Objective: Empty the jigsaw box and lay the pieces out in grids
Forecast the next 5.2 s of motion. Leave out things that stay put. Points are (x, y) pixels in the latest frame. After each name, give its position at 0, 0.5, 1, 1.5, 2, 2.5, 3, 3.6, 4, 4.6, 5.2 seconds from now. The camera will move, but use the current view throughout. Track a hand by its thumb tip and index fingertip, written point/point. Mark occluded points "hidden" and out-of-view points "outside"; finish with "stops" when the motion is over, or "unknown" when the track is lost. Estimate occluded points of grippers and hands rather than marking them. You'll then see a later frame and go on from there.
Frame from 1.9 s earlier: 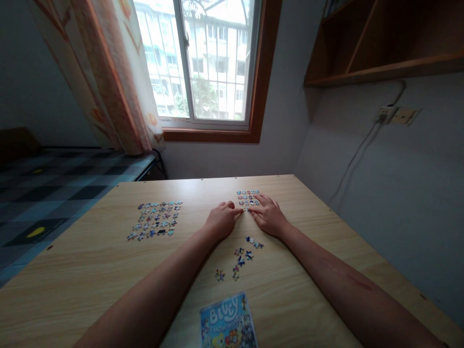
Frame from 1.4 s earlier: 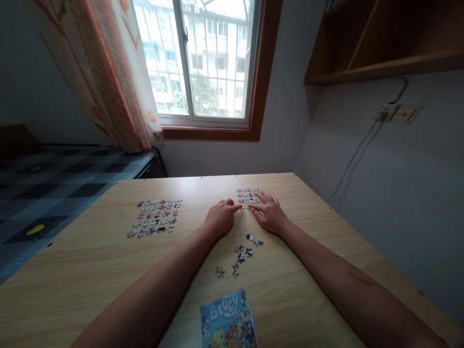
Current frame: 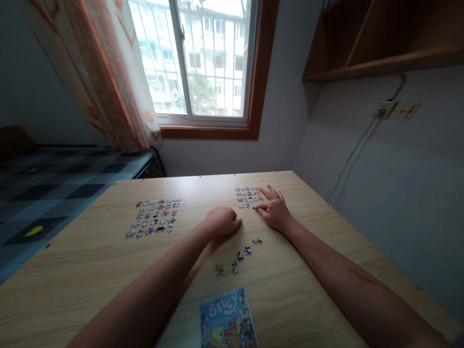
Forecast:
pink and blue jigsaw piece: (242, 237) (244, 229) (245, 222) (258, 215) (261, 206) (258, 206) (258, 205) (258, 205) (258, 205) (259, 205) hidden
right hand: (260, 209)/(254, 211) (260, 207)/(252, 205) (249, 223)/(246, 222) (258, 216)/(257, 215) (261, 205)/(259, 203) (260, 206)/(257, 204) (259, 203)/(256, 198) (260, 202)/(255, 198) (260, 203)/(256, 205) (263, 202)/(257, 202) (259, 204)/(253, 199)

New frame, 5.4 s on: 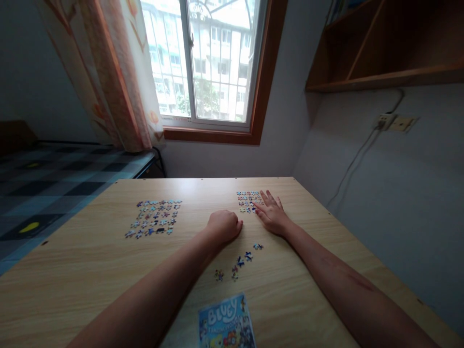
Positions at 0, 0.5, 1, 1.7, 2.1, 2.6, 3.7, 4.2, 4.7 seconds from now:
light blue jigsaw piece: (258, 246) (258, 246) (258, 246) (258, 246) (258, 245) (268, 211) stops
left hand: (242, 221)/(232, 226) (242, 221)/(233, 226) (242, 221)/(233, 226) (241, 227)/(231, 232) (237, 234)/(229, 235) (236, 232)/(229, 235) (237, 231)/(227, 234) (223, 260)/(219, 247) (222, 271)/(221, 259)
right hand: (256, 211)/(252, 203) (255, 211)/(252, 206) (259, 209)/(253, 209) (257, 219)/(262, 223) (262, 245)/(265, 243) (270, 211)/(271, 213) (267, 209)/(264, 209) (267, 205)/(265, 207) (270, 203)/(268, 209)

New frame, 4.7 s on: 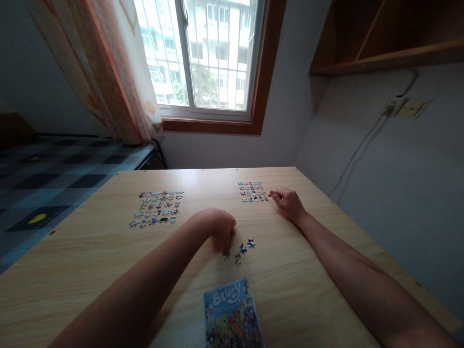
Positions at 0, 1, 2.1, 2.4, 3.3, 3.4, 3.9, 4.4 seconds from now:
yellowish multicoloured jigsaw piece: (225, 256) (246, 212) (244, 206) stops
blue and white jigsaw piece: (251, 244) (251, 244) (251, 244) (251, 244) (251, 244) (251, 244) (257, 219) (255, 213)
left hand: (224, 257)/(223, 246) (242, 213)/(231, 217) (238, 210)/(244, 207) (238, 210)/(244, 207) (237, 210)/(243, 209) (237, 210)/(242, 207) (239, 211)/(246, 207) (240, 211)/(247, 207)
right hand: (271, 192)/(269, 198) (249, 211)/(248, 213) (250, 209)/(244, 208) (250, 209)/(244, 208) (246, 236)/(259, 225) (247, 242)/(260, 227) (256, 215)/(262, 209) (254, 212)/(255, 212)

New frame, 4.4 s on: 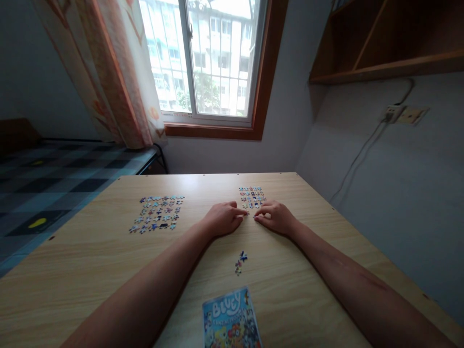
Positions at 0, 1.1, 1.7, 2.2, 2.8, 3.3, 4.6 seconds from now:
dark blue jigsaw piece: (244, 257) (244, 257) (253, 245) (265, 218) (261, 213) stops
left hand: (241, 217)/(248, 213) (240, 216)/(247, 211) (237, 215)/(239, 212) (237, 214)/(239, 211) (240, 218)/(249, 216) (239, 216)/(248, 214) (236, 211)/(241, 210)
right hand: (256, 218)/(256, 219) (253, 214)/(251, 214) (258, 244)/(254, 244) (267, 218)/(266, 220) (262, 212)/(258, 214) (261, 213)/(257, 214) (247, 266)/(241, 270)

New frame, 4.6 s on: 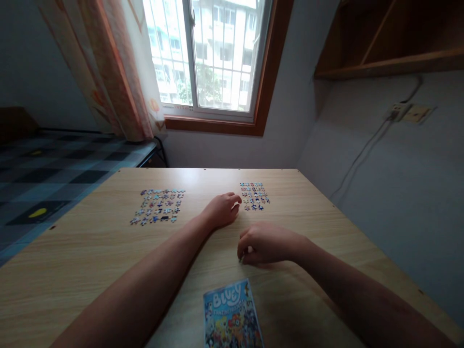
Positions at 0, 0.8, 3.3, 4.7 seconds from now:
Bluey jigsaw box: (232, 316) (232, 316) (233, 333) (230, 313)
pink and green jigsaw piece: (240, 259) (266, 208) stops
left hand: (237, 206)/(241, 205) (237, 208)/(242, 207) (234, 315)/(243, 291) (193, 252)/(199, 254)
right hand: (246, 260)/(240, 263) (269, 208)/(264, 210) (333, 252)/(306, 247) (268, 238)/(266, 241)

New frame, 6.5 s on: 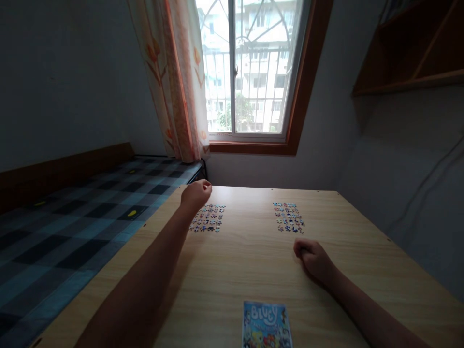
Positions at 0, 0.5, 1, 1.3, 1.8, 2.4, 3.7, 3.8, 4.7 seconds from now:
turquoise jigsaw piece: hidden hidden hidden (204, 206) (206, 207) (226, 198) (266, 230) (269, 229) (276, 229)
left hand: (211, 188)/(211, 189) (201, 204)/(201, 205) (202, 207)/(203, 207) (205, 208)/(204, 208) (205, 209)/(204, 209) (227, 198)/(227, 199) (253, 224)/(259, 227) (252, 225)/(260, 226) (257, 229)/(263, 229)
right hand: (304, 258)/(300, 260) (303, 257)/(300, 260) (303, 258)/(299, 260) (303, 257)/(299, 260) (303, 258)/(298, 260) (301, 256)/(296, 259) (272, 238)/(265, 232) (276, 235)/(270, 230) (281, 235)/(276, 232)

